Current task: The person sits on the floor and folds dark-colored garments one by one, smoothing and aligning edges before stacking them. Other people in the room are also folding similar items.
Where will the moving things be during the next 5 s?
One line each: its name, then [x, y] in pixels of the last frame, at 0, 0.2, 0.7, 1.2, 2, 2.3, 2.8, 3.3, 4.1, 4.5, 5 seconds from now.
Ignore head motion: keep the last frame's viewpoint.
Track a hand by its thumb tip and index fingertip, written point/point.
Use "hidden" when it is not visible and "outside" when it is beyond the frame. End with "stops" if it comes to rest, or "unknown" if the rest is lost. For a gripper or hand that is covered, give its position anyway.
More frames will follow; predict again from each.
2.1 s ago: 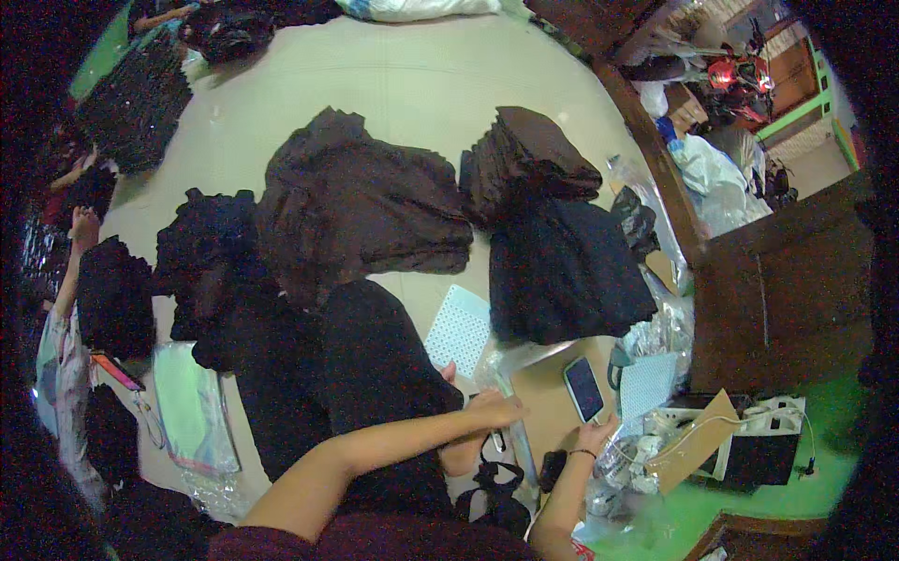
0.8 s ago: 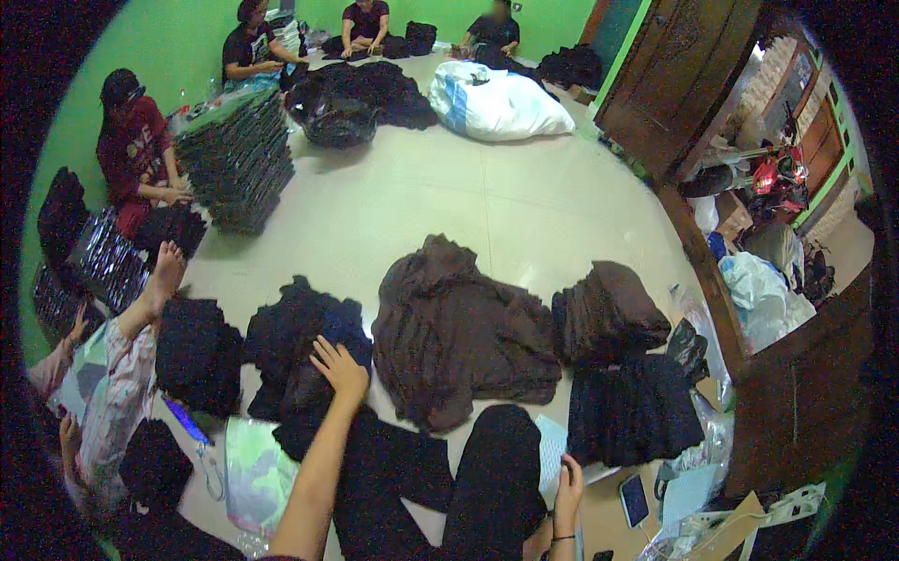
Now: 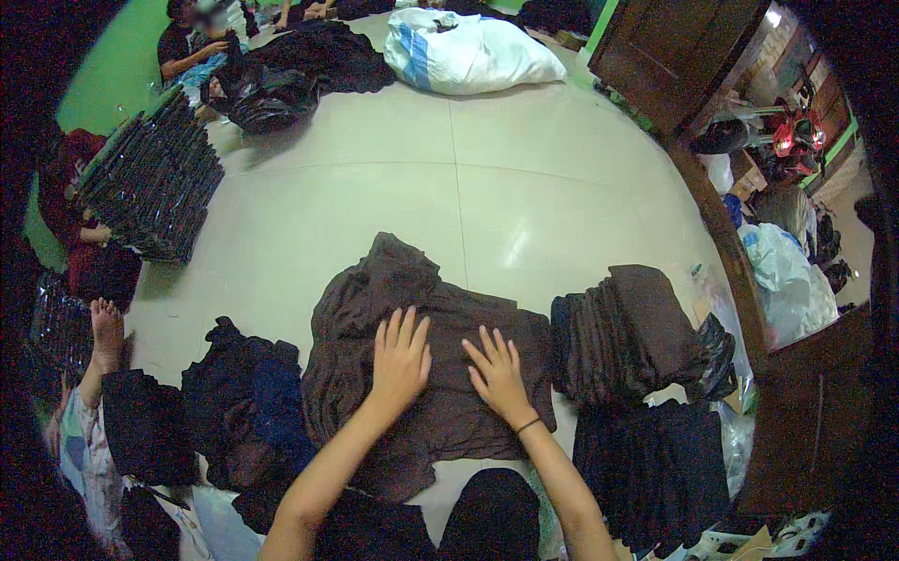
dark brown shirt: [433, 376] [429, 371] [429, 369] [430, 370] [427, 384] [421, 379] [425, 377] [426, 372] [422, 348] [425, 351] [428, 369]
left hand: [427, 352]/[422, 321] [403, 320]/[402, 288] [366, 394]/[358, 357] [377, 442]/[365, 421] [383, 343]/[385, 315] [297, 391]/[297, 356] [369, 374]/[375, 345] [366, 482]/[376, 474] [338, 356]/[337, 354] [341, 385]/[333, 377] [350, 422]/[347, 393]
right hand: [479, 368]/[477, 337] [485, 351]/[506, 313] [515, 447]/[540, 412] [506, 455]/[520, 423] [501, 391]/[515, 360] [505, 367]/[526, 334] [492, 414]/[495, 384] [542, 449]/[544, 437] [556, 374]/[552, 373] [550, 381]/[552, 376] [540, 419]/[547, 399]

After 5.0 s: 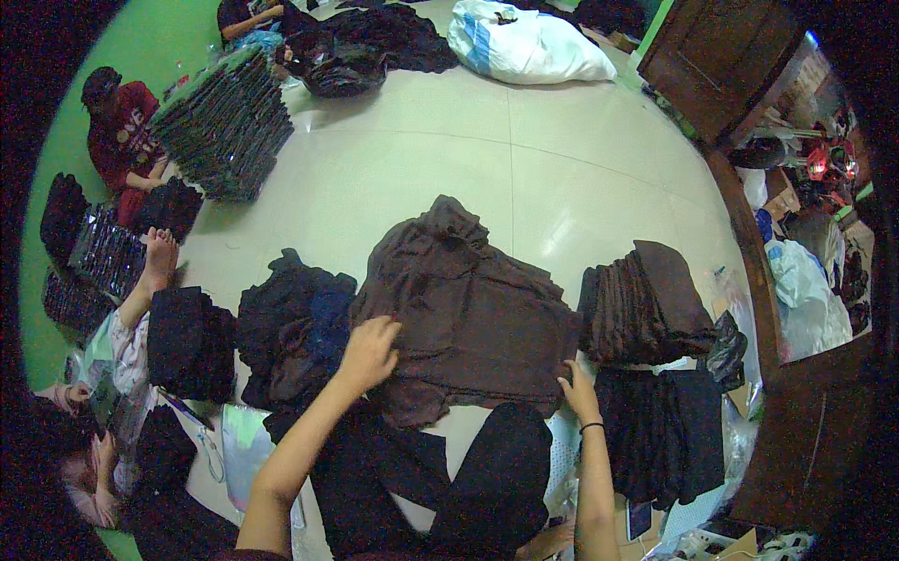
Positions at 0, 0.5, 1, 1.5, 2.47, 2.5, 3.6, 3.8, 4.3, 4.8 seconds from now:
dark brown shirt: [468, 320] [468, 315] [469, 322] [467, 338] [460, 343] [458, 342] [433, 331] [472, 324] [466, 343] [463, 350]
left hand: [394, 352]/[398, 323] [416, 284]/[418, 257] [419, 269]/[416, 270] [421, 328]/[417, 299] [527, 393]/[526, 388] [515, 392]/[513, 388] [409, 350]/[389, 329] [440, 340]/[447, 315] [428, 382]/[442, 370] [434, 305]/[427, 306]
right hand: [561, 378]/[570, 361] [568, 329]/[571, 307] [572, 349]/[574, 343] [543, 362]/[551, 339] [544, 318]/[550, 315] [536, 309]/[542, 305] [454, 342]/[459, 336] [500, 346]/[496, 327] [518, 379]/[496, 370] [493, 318]/[500, 311]

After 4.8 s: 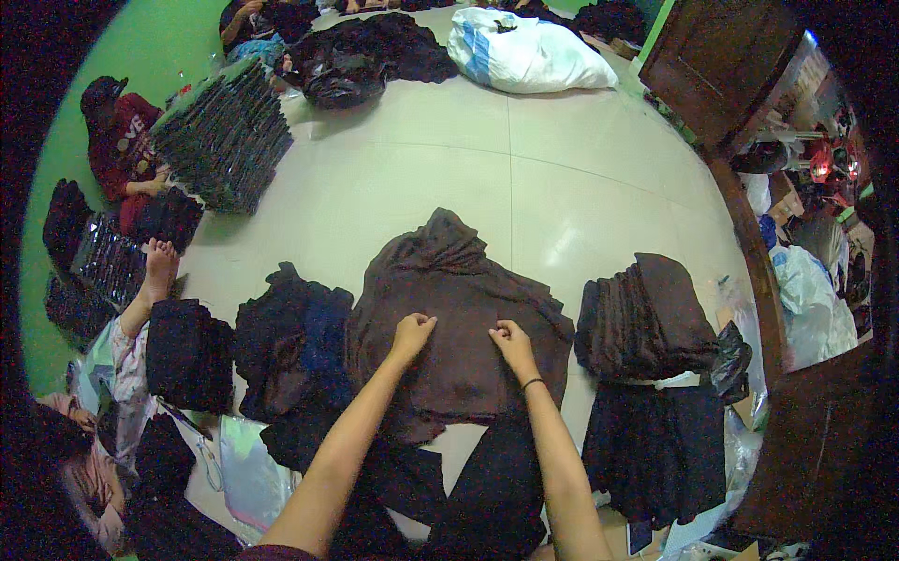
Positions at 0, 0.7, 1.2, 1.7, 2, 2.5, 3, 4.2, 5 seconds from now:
dark brown shirt: [461, 365] [458, 361] [468, 359] [472, 374] [599, 343] [663, 306] [660, 305] [676, 305] [676, 305]
dark brown shirt: hidden hidden hidden hidden [500, 367] [500, 367] [500, 367] [457, 343] [448, 347]
left hand: [431, 319]/[425, 320] [434, 355]/[418, 359] [428, 378]/[408, 366] [423, 365]/[420, 371] [552, 312]/[554, 303] [648, 331]/[633, 321] [592, 359]/[587, 346] [449, 399]/[450, 394] [451, 398]/[442, 392]
right hand: [491, 332]/[498, 325] [486, 374]/[500, 368] [491, 385]/[515, 376] [502, 376]/[513, 377] [648, 331]/[652, 334] [690, 346]/[703, 336] [661, 308]/[691, 291] [461, 393]/[462, 388] [465, 392]/[466, 387]

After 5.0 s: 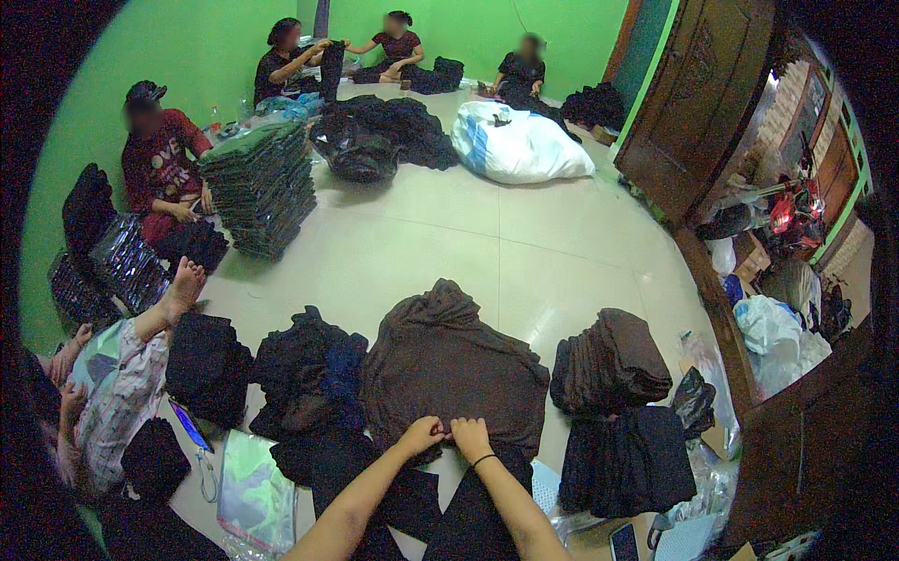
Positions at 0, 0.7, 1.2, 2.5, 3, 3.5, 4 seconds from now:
dark brown shirt: [452, 376] [456, 378] [470, 369] [469, 366] [480, 361] [483, 396] [467, 402]
left hand: [444, 436]/[436, 430] [419, 441]/[424, 431] [387, 413]/[394, 402] [427, 338]/[423, 324] [412, 343]/[410, 340] [423, 405]/[430, 382] [524, 445]/[527, 438]
right hand: [457, 430]/[457, 426] [533, 439]/[536, 431] [538, 438]/[542, 433] [533, 391]/[536, 380] [544, 402]/[544, 397] [530, 424]/[529, 411] [532, 412]/[539, 408]

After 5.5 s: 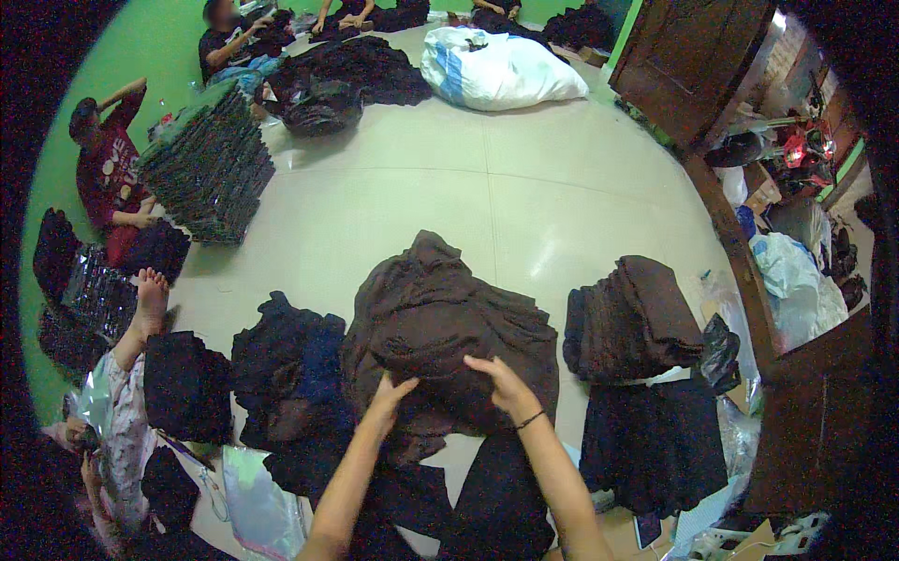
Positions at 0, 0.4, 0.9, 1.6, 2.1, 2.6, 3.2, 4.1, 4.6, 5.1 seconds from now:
dark brown shirt: [438, 359] [499, 319] [474, 384] [691, 265] [659, 304] [662, 303] stops
dark brown shirt: hidden hidden hidden [474, 358] [474, 358] [474, 358] [453, 356] [452, 358] [453, 343] [452, 361]
left hand: [418, 377]/[402, 356] [446, 351]/[456, 323] [444, 400]/[424, 388] [657, 248]/[646, 241] [645, 321]/[634, 316] [480, 373]/[477, 373] [458, 428]/[460, 418] [378, 439]/[383, 423] [375, 367]/[362, 364] [349, 402]/[337, 393]
right hand: [469, 360]/[460, 351] [546, 343]/[537, 323] [501, 396]/[521, 381] [732, 277]/[731, 273] [693, 321]/[695, 317] [635, 301]/[662, 281] [480, 430]/[483, 412] [562, 425]/[561, 416] [544, 394]/[549, 386] [553, 402]/[560, 396]

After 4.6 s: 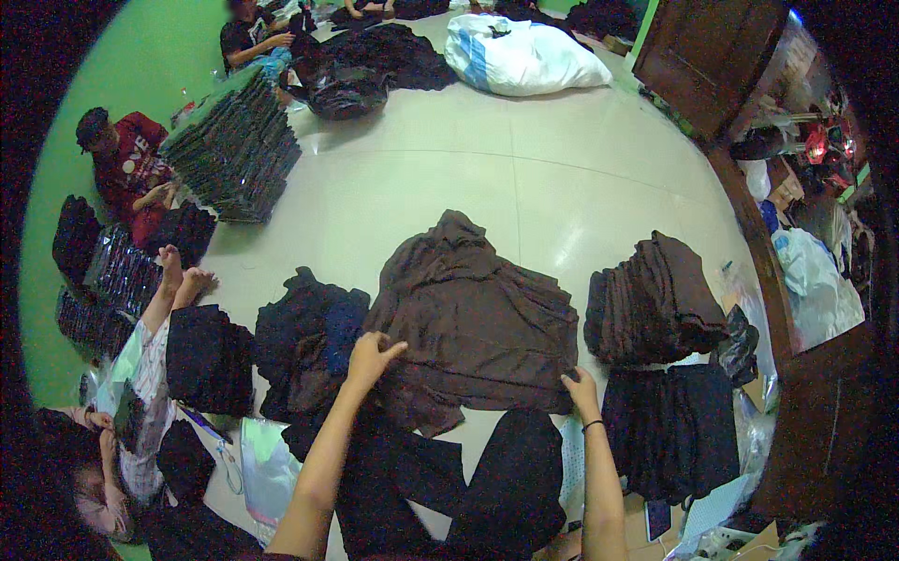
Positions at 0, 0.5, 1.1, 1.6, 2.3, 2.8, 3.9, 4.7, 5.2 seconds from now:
dark brown shirt: [475, 320] [473, 336] [484, 338] [486, 339] [486, 373] [478, 375] [415, 380] [449, 373] [488, 335]
left hand: [398, 342]/[385, 339] [370, 376]/[359, 367] [411, 278]/[410, 278] [444, 284]/[437, 283] [448, 366]/[444, 335] [561, 411]/[561, 408] [388, 391]/[386, 395] [428, 395]/[429, 368] [434, 364]/[443, 353]
right hand: [563, 376]/[569, 369] [572, 384]/[579, 378] [579, 348]/[581, 340] [573, 358]/[573, 351] [566, 375]/[573, 357] [563, 375]/[574, 368] [419, 378]/[426, 341] [484, 380]/[477, 363] [529, 367]/[522, 351]

